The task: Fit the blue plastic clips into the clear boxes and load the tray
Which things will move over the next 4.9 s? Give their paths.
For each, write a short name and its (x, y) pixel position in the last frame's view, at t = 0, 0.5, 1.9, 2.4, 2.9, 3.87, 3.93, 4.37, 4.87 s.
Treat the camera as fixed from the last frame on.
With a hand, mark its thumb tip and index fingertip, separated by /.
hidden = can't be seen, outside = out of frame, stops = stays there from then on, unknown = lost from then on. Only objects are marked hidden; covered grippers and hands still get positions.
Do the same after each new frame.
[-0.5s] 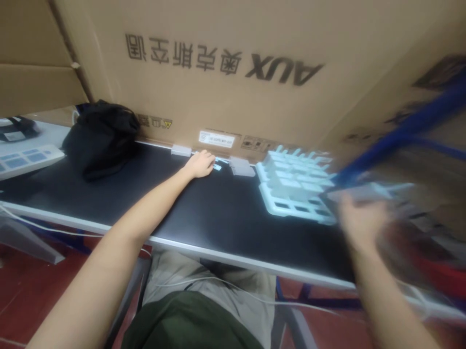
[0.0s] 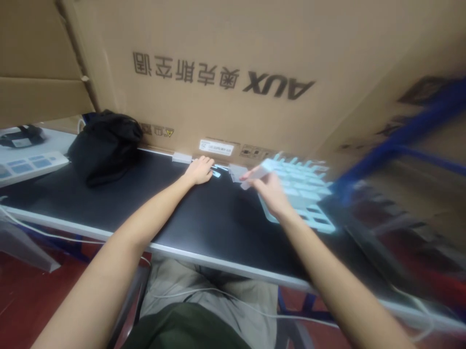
clear plastic box: (255, 175) (226, 165) (222, 171) (228, 168) (221, 162) (246, 184) stops
bunch of blue plastic clips: (269, 166) (220, 161) (216, 171) (215, 175) (210, 170) (214, 177) stops
left hand: (211, 170)/(212, 167) (198, 163)/(197, 155) (209, 171)/(211, 174) (209, 171)/(210, 173) (205, 156)/(201, 163) (213, 177)/(216, 176) stops
right hand: (248, 179)/(250, 173) (223, 176)/(230, 162) (216, 181)/(224, 170) (221, 179)/(227, 167) (212, 169)/(220, 160) (246, 195)/(242, 183) (245, 194)/(240, 180) (270, 175)/(268, 164) unknown

